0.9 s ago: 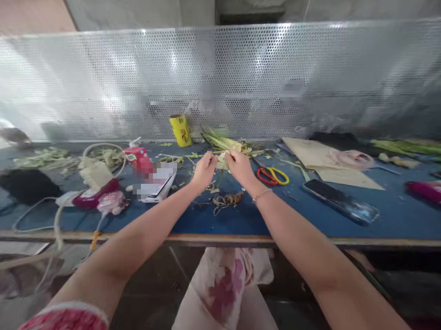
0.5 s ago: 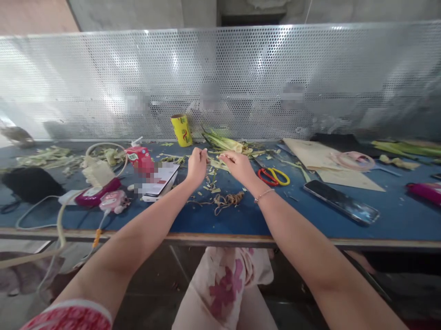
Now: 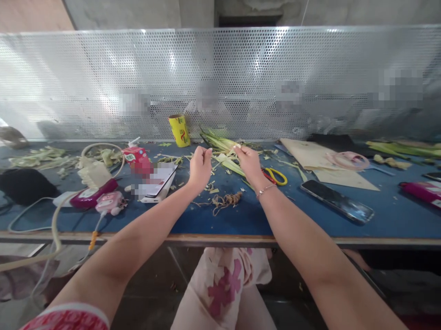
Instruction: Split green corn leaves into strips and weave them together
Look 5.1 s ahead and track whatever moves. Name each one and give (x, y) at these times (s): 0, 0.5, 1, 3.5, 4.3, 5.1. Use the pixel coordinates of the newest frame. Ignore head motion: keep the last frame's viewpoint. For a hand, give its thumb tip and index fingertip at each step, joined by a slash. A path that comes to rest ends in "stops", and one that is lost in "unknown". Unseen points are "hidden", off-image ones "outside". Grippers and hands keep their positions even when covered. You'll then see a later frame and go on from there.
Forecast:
left hand: (211, 150)/(208, 158) (191, 143)/(191, 151) (197, 146)/(198, 155) (210, 149)/(207, 156) (226, 173)/(229, 171) (216, 155)/(212, 162)
right hand: (235, 145)/(233, 155) (224, 152)/(221, 156) (225, 153)/(221, 167) (212, 155)/(217, 160) (222, 158)/(229, 157) (215, 164)/(216, 166)

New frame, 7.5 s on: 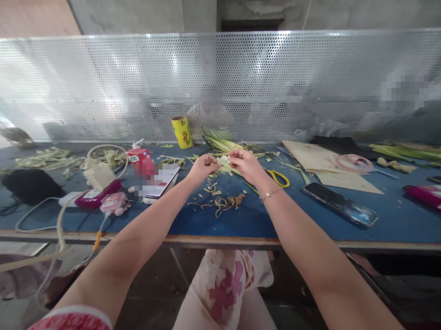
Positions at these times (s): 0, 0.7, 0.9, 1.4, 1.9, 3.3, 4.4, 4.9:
left hand: (223, 166)/(216, 163) (225, 168)/(224, 172) (226, 169)/(225, 171) (224, 164)/(220, 164) (224, 169)/(224, 168) (222, 163)/(218, 162) stops
right hand: (226, 158)/(229, 155) (224, 161)/(221, 160) (222, 163)/(220, 163) (226, 162)/(228, 160) (224, 167)/(228, 170) (218, 166)/(226, 164) (225, 164)/(224, 162) (220, 164)/(223, 162)

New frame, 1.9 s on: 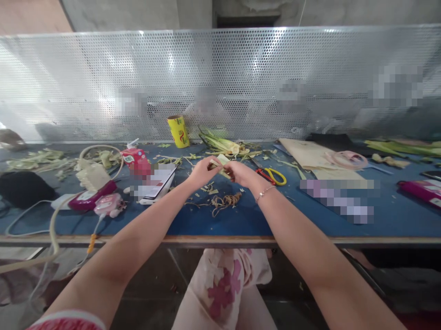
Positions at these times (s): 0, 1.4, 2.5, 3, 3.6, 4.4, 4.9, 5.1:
left hand: (221, 168)/(220, 167) (218, 162)/(214, 161) (214, 160)/(216, 159) (218, 162)/(214, 161) (220, 161)/(215, 163) (218, 159)/(216, 162) (211, 157)/(211, 162) (209, 157)/(210, 161)
right hand: (220, 166)/(225, 169) (215, 165)/(222, 163) (221, 163)/(221, 161) (216, 163)/(219, 161) (216, 163)/(221, 159) (219, 164)/(220, 159) (219, 155)/(220, 157) (218, 154)/(220, 158)

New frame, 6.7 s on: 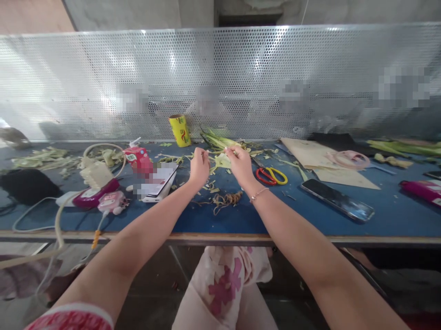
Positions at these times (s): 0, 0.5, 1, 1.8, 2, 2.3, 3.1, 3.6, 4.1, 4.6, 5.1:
left hand: (209, 152)/(206, 157) (220, 154)/(216, 159) (215, 150)/(214, 158) (220, 157)/(217, 162) (216, 158)/(215, 162) (220, 159)/(217, 164) (217, 157)/(215, 161) (210, 152)/(208, 156) (215, 154)/(212, 156) (214, 153)/(216, 148) (220, 155)/(217, 160)
right hand: (226, 147)/(223, 153) (237, 145)/(233, 149) unknown

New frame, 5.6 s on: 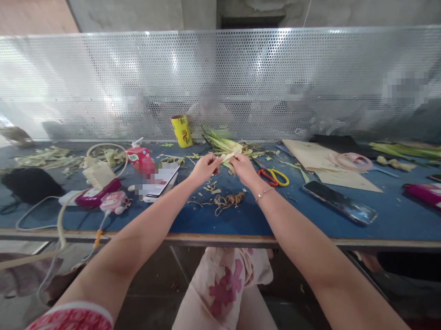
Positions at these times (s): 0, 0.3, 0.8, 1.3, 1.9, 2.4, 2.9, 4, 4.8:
pale green woven corn leaf strips: (227, 158) (224, 159) (224, 162) (222, 159) (223, 160) (222, 162) (223, 165) (226, 165) (224, 168)
left hand: (224, 158)/(217, 166) (220, 156)/(213, 164) (218, 163)/(213, 168) (221, 166)/(220, 170) (221, 163)/(217, 167) (223, 168)/(217, 170) (220, 160)/(219, 169) (226, 168)/(224, 177) (221, 164)/(221, 168)
right hand: (226, 156)/(227, 162) (224, 167)/(222, 151) (223, 167)/(221, 154) (223, 164)/(223, 167) (223, 170)/(222, 171) (223, 162)/(222, 162) (229, 165)/(219, 159) (222, 161)/(224, 165) (219, 160)/(222, 165)

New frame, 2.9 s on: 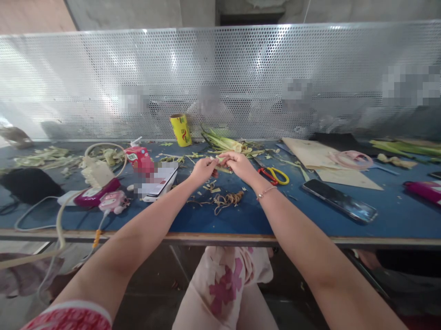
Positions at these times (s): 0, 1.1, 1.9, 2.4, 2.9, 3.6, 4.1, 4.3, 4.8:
left hand: (219, 159)/(218, 168) (225, 167)/(223, 176) (220, 162)/(220, 167) (219, 166)/(217, 162) (222, 160)/(217, 160) (223, 159)/(216, 160) (221, 156)/(219, 158) (223, 157)/(219, 160) (223, 158)/(219, 162)
right hand: (228, 164)/(218, 158) (221, 160)/(223, 163) (218, 159)/(221, 164) (218, 162)/(223, 162) (223, 157)/(225, 157) (224, 154)/(223, 155) (221, 154)/(223, 155) (220, 155)/(223, 155) (225, 149)/(225, 162)

